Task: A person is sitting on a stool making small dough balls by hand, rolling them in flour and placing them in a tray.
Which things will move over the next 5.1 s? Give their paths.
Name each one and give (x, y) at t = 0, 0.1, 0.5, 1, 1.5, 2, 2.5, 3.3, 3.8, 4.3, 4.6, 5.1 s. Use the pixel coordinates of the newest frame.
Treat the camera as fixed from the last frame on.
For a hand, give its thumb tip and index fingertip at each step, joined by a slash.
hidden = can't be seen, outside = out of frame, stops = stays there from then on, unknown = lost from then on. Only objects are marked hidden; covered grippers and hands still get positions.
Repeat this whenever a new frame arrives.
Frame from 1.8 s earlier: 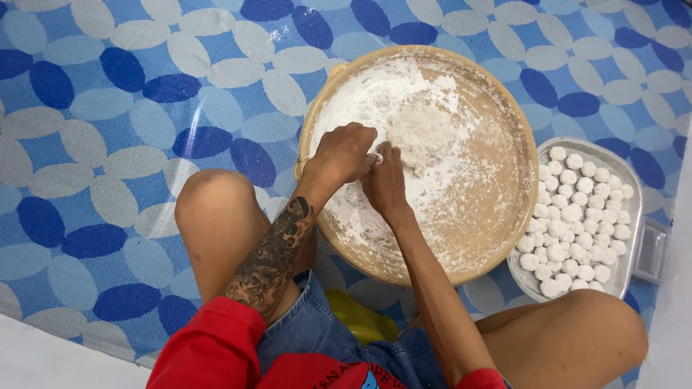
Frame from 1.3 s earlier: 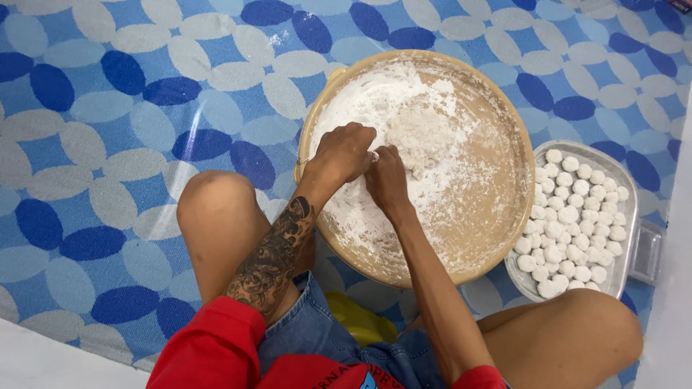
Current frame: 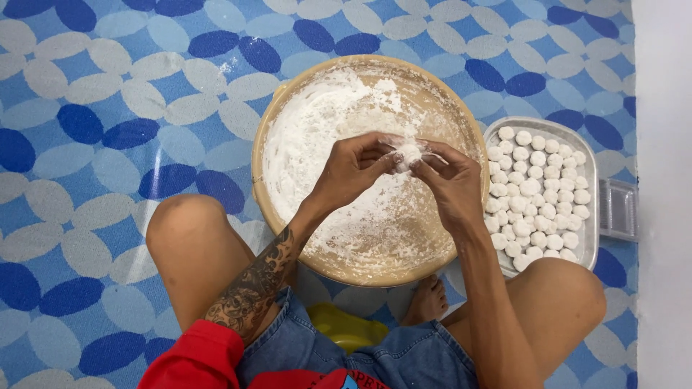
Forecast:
right hand: (409, 164)/(417, 143) (411, 157)/(418, 143) (410, 167)/(417, 144) (403, 169)/(408, 152) (419, 155)/(423, 141) (409, 165)/(417, 149) (402, 164)/(410, 155) (403, 163)/(407, 145) (402, 163)/(411, 152) (403, 161)/(409, 152) (402, 157)/(410, 156) (407, 158)/(410, 148)

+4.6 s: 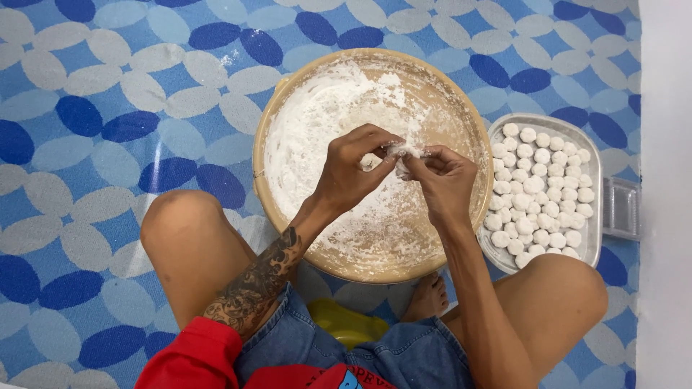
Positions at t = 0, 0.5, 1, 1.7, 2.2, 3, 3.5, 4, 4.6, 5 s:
left hand: (396, 153)/(403, 141) (400, 158)/(405, 136) (398, 154)/(401, 136) (400, 150)/(402, 139) (391, 146)/(395, 134) (395, 148)/(404, 131) (405, 157)/(412, 139) (397, 152)/(404, 136) (391, 149)/(400, 121) (401, 152)/(398, 121)
right hand: (405, 154)/(413, 153) (409, 155)/(413, 145) (406, 154)/(414, 141) (414, 148)/(420, 143) (407, 156)/(416, 144) (396, 159)/(402, 136) (411, 152)/(412, 139) (407, 156)/(409, 143) (414, 152)/(414, 141) (423, 159)/(414, 145)

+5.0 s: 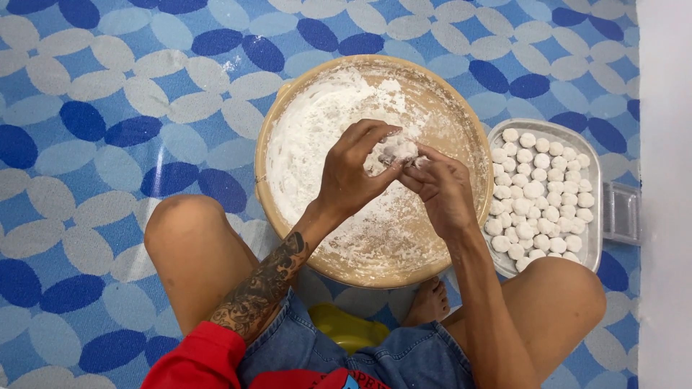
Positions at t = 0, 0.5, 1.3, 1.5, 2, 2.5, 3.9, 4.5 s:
small floured dough ball: (401, 149) (409, 148) (405, 157) (402, 157) (400, 151) (363, 153) hidden hidden
left hand: (401, 158)/(398, 128) (402, 161)/(402, 136) (397, 165)/(397, 148) (393, 162)/(396, 146) (394, 161)/(397, 138) (354, 168)/(360, 143) (298, 172)/(296, 141) (299, 173)/(296, 142)
right hand: (423, 164)/(414, 151) (417, 158)/(416, 145) (404, 175)/(409, 150) (405, 187)/(409, 153) (405, 160)/(405, 143) (362, 162)/(365, 146) (325, 165)/(323, 162) (327, 157)/(321, 149)

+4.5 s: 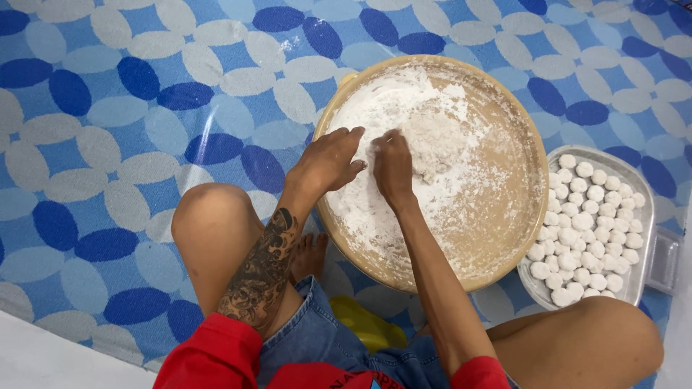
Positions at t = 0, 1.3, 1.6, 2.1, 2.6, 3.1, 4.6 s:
right hand: (379, 152)/(376, 143) (366, 171)/(364, 159) (375, 160)/(372, 150) (373, 174)/(375, 158) (369, 177)/(368, 169) (367, 171)/(371, 164) (386, 163)/(381, 153)

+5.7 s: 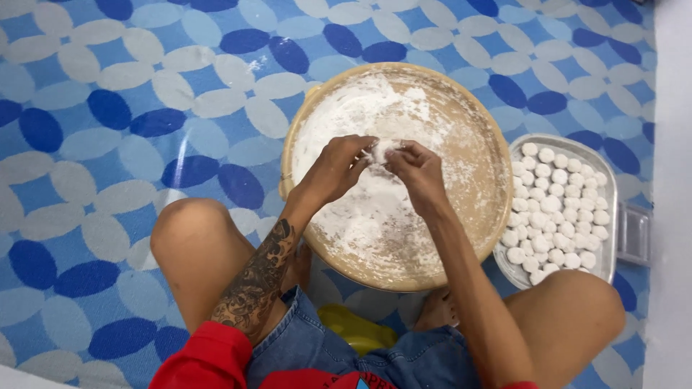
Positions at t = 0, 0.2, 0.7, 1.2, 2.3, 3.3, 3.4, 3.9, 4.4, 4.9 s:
small floured dough ball: (382, 151) (408, 150) (428, 145) (434, 147) (431, 149) (438, 145) (441, 147) (445, 145) (425, 150) hidden
left hand: (370, 159)/(382, 142) (399, 158)/(403, 140) (421, 155)/(425, 125) (424, 156)/(433, 137) (428, 153)/(428, 139) (431, 147)/(435, 132) (435, 156)/(439, 136) (436, 159)/(438, 136) (410, 156)/(410, 136) (365, 131)/(370, 110)
right hand: (388, 153)/(392, 148) (407, 162)/(416, 147) (427, 158)/(433, 148) (438, 149)/(442, 141) (436, 155)/(440, 147) (439, 156)/(450, 138) (443, 155)/(457, 132) (447, 147)/(453, 141) (422, 162)/(434, 145) (340, 186)/(345, 173)

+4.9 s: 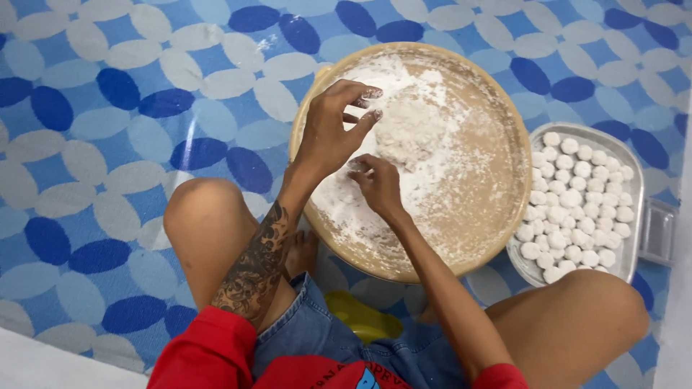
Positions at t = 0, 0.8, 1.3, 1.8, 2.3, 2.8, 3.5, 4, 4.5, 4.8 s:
small floured dough ball: hidden hidden hidden hidden hidden (397, 142) (440, 136) (442, 128) (452, 130) (445, 128)
left hand: (374, 116)/(380, 94) (355, 116)/(359, 96) (356, 118)/(360, 99) (353, 120)/(355, 100) (360, 123)/(364, 103) (384, 142)/(394, 126) (429, 135)/(433, 121) (432, 140)/(432, 108) (444, 144)/(440, 131) (437, 137)/(435, 120)
right hand: (347, 173)/(353, 160) (339, 181)/(341, 177) (334, 185)/(328, 171) (338, 168)/(342, 169) (348, 174)/(351, 172) (406, 144)/(403, 140) (449, 141)/(448, 135) (446, 141)/(451, 130) (451, 141)/(461, 130) (448, 140)/(454, 127)

